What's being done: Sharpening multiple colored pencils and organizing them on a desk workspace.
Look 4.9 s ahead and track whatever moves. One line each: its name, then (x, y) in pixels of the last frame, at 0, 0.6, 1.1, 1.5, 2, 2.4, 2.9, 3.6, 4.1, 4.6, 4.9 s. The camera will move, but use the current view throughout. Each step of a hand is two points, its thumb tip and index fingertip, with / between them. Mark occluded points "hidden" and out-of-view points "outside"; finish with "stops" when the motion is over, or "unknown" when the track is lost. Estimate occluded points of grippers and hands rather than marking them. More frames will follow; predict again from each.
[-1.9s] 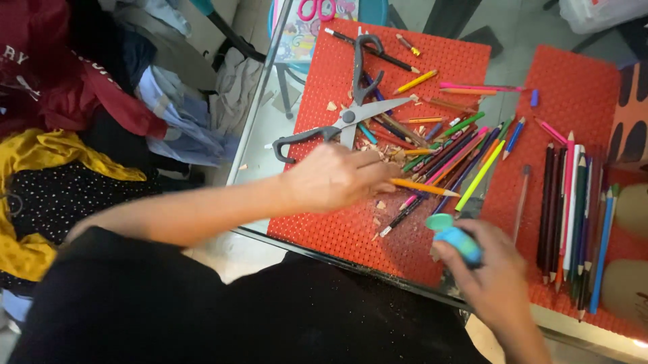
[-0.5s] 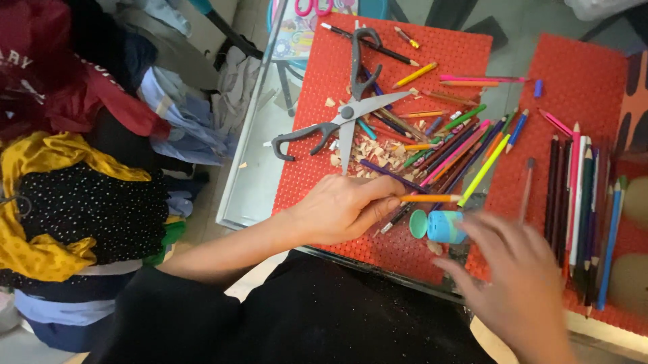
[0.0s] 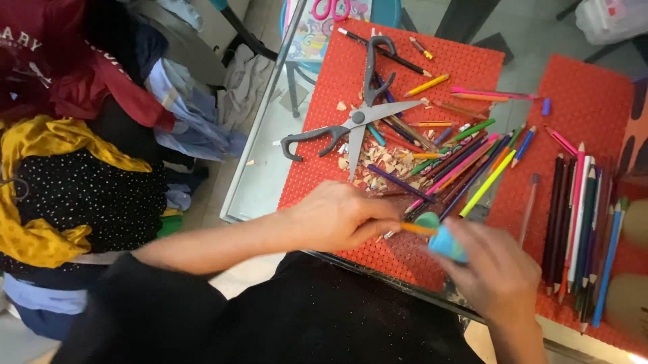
orange pencil: (410, 227) (409, 213) (408, 224) (429, 204) (427, 219) (413, 192) (416, 195) (414, 223) (410, 217) (405, 219) (401, 230)
blue pencil sharpener with green flip lid: (447, 243) (466, 226) (456, 233) (467, 230) (461, 240) (472, 227) (466, 233) (441, 237) (435, 239) (434, 238) (434, 252)
clear sharpener shavings cup with blue rim: hidden hidden hidden (491, 242) (493, 243) (495, 244) (486, 248) (471, 250) (461, 251) (461, 249) (462, 260)
left hand: (391, 227)/(390, 219) (409, 209)/(403, 224) (409, 198)/(411, 224) (407, 208)/(419, 198) (392, 210)/(421, 196) (391, 195)/(407, 172) (396, 201)/(395, 189) (395, 219)/(390, 214) (391, 216)/(393, 210) (379, 217)/(396, 207) (380, 237)/(382, 252)
right hand: (432, 250)/(459, 218) (464, 240)/(451, 216) (458, 235)/(442, 217) (443, 246)/(444, 214) (458, 240)/(443, 221) (443, 239)/(459, 208) (436, 237)/(469, 197) (440, 245)/(466, 220) (424, 252)/(428, 217) (420, 250)/(421, 219) (424, 264)/(420, 233)

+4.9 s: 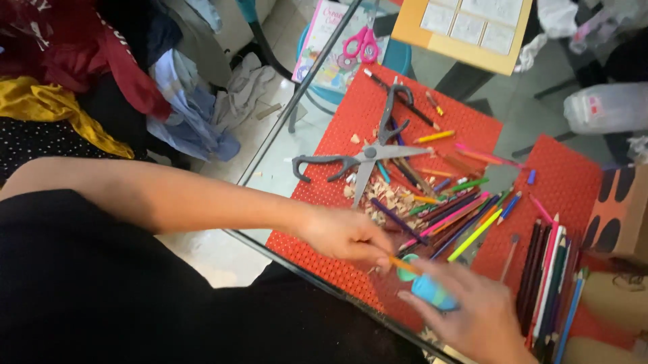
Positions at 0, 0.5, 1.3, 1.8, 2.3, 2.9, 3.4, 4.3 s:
orange pencil: (400, 264) (393, 279) (411, 223) (414, 256) (419, 250) (414, 247) (419, 253) (436, 254)
blue pencil sharpener with green flip lid: (429, 289) (428, 294) (443, 283) (458, 283) (444, 285) (456, 291) (458, 302) (427, 279)
clear sharpener shavings cup with blue rim: (449, 301) (454, 301) (464, 301) (465, 298) (467, 295) (478, 306) (487, 315) (458, 285)
left hand: (381, 267)/(378, 283) (388, 268)/(375, 280) (389, 231)/(388, 216) (390, 257)/(386, 244) (393, 254)/(383, 242) (386, 253)/(386, 241) (399, 251)/(392, 238) (407, 269)/(415, 261)
right hand: (412, 300)/(415, 270) (412, 299)/(418, 268) (422, 291)/(452, 236) (426, 279)/(471, 265) (436, 298)/(467, 271) (457, 300)/(473, 299) (466, 284)/(478, 281) (438, 264)/(448, 259)

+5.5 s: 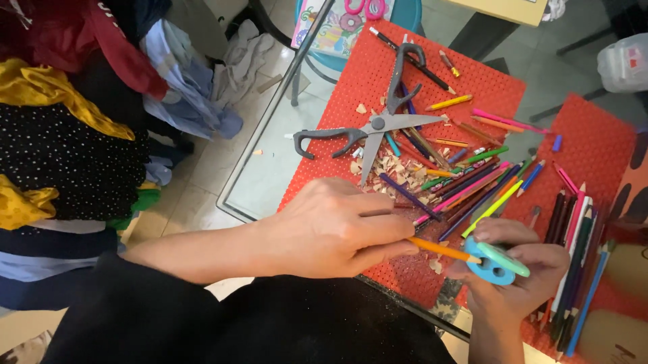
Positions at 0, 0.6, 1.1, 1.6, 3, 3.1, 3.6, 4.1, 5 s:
orange pencil: (435, 248) (441, 225) (487, 237) (441, 107) (461, 136) (426, 107) (415, 98) (358, 84) (396, 121)
blue pencil sharpener with green flip lid: (491, 263) (448, 251) (454, 255) (433, 153) (440, 154) (420, 136) (440, 133) (418, 126) (430, 160)
clear sharpener shavings cup with blue rim: hidden hidden hidden (461, 187) (469, 164) (505, 167) (497, 159) (494, 166) (472, 213)
left hand: (408, 255)/(407, 230) (420, 236)/(418, 207) (453, 240)/(458, 224) (433, 137)/(427, 131) (425, 141)/(441, 116) (421, 137)/(435, 113) (417, 108)/(417, 106) (399, 99)/(408, 109) (424, 154)/(417, 170)
right hand: (450, 267)/(513, 254) (441, 262)/(469, 234) (445, 258)/(459, 233) (438, 189)/(474, 151) (480, 152)/(492, 138) (502, 159)/(500, 155) (524, 167)/(521, 154) (524, 162)/(489, 179) (474, 189)/(483, 188)

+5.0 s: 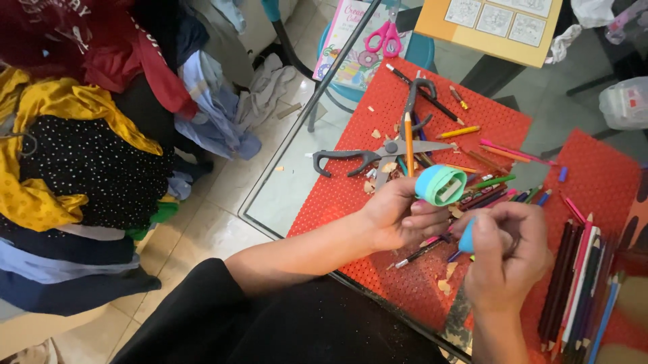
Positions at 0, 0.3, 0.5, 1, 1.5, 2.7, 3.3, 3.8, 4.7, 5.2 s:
orange pencil: (409, 150) (410, 150) (418, 154) (426, 167) (436, 196) (449, 211) (461, 212) (452, 206) (469, 223) (460, 221)
blue pencil sharpener with green flip lid: (440, 186) (444, 196) (449, 202) (486, 194) (472, 198) (482, 206) (484, 213) (511, 219) (498, 218) (493, 215)
clear sharpener shavings cup with blue rim: (480, 238) (484, 235) (477, 236) (503, 225) (483, 223) (495, 234) (496, 241) (524, 248) (509, 250) (503, 246)
left hand: (435, 181)/(428, 195) (440, 181)/(443, 189) (442, 189)/(448, 192) (412, 179)/(410, 166) (421, 210)/(412, 201) (424, 224)/(429, 207) (428, 232)/(439, 209) (426, 217)/(426, 205) (436, 240)/(445, 221) (424, 242)/(436, 223)
right hand: (482, 215)/(491, 214) (448, 217)/(481, 196) (429, 225)/(472, 187) (463, 198)/(509, 181) (457, 205)/(497, 193) (454, 211)/(506, 204) (458, 213)/(512, 205) (481, 222)/(538, 213) (462, 220)/(523, 214) (462, 218)/(515, 212)

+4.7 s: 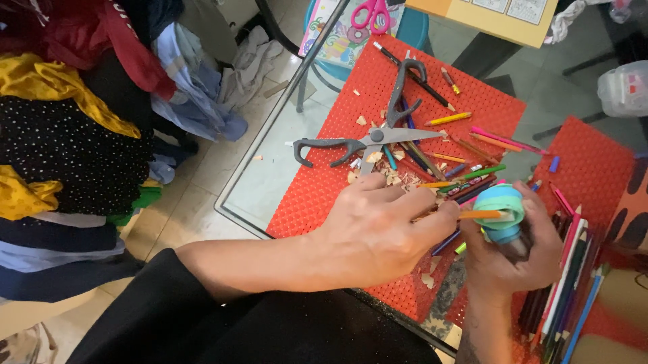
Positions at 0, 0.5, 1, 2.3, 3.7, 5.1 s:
orange pencil: (470, 214) (460, 212) (451, 206) (452, 209) (459, 183) (448, 186)
blue pencil sharpener with green flip lid: (498, 207) (492, 204) (490, 203) (469, 210) (458, 220) (442, 233)
clear sharpener shavings cup with blue rim: (508, 241) (502, 236) (497, 233) (476, 242) (487, 230) (469, 236)
left hand: (434, 232)/(444, 212) (421, 234)/(434, 214) (417, 227)/(432, 204) (421, 235)/(434, 212) (463, 236)/(437, 206) (442, 220)/(439, 216)
right hand: (460, 208)/(525, 204) (460, 206)/(517, 201) (458, 202)/(515, 198) (448, 212)/(492, 205) (525, 210)/(501, 192) (435, 251)/(457, 214)

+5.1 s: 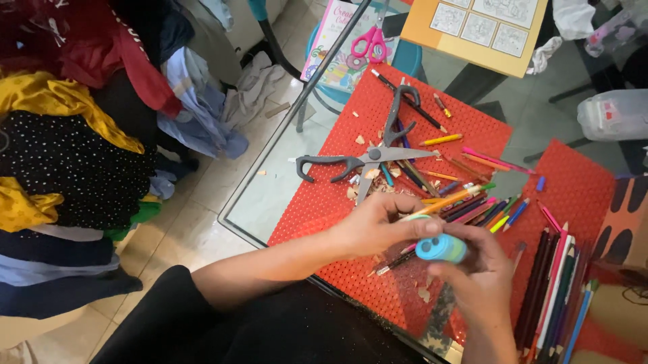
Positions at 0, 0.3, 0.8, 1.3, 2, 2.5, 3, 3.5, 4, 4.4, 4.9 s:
orange pencil: (442, 203) (434, 175) (426, 233) (417, 243) (399, 271) (400, 275) (434, 224) (427, 217) (428, 219) (422, 220) (414, 236)
blue pencil sharpener with green flip lid: (437, 248) (457, 242) (458, 249) (441, 264) (439, 280) (439, 285) (470, 276) (462, 268) (427, 275) (466, 255) (452, 260)
clear sharpener shavings cup with blue rim: (463, 252) (475, 260) (477, 265) (462, 279) hidden hidden (487, 292) (483, 288) (444, 294) (484, 276) (471, 278)
left hand: (437, 235)/(435, 232) (434, 216)/(430, 192) (406, 235)/(405, 225) (391, 243)/(402, 229) (393, 265)/(390, 280) (399, 263)/(404, 256) (399, 219)/(432, 215) (405, 226)/(411, 209) (405, 225)/(407, 211) (400, 225)/(398, 215) (395, 240)/(394, 228)
right hand: (431, 265)/(451, 230) (435, 255)/(475, 231) (437, 251)/(468, 234) (428, 273)/(432, 240) (440, 294)/(430, 266) (445, 297)/(425, 269) (463, 269)/(451, 255) (444, 272)/(467, 227) (411, 277)/(438, 231) (443, 258)/(489, 238) (432, 265)/(454, 238)

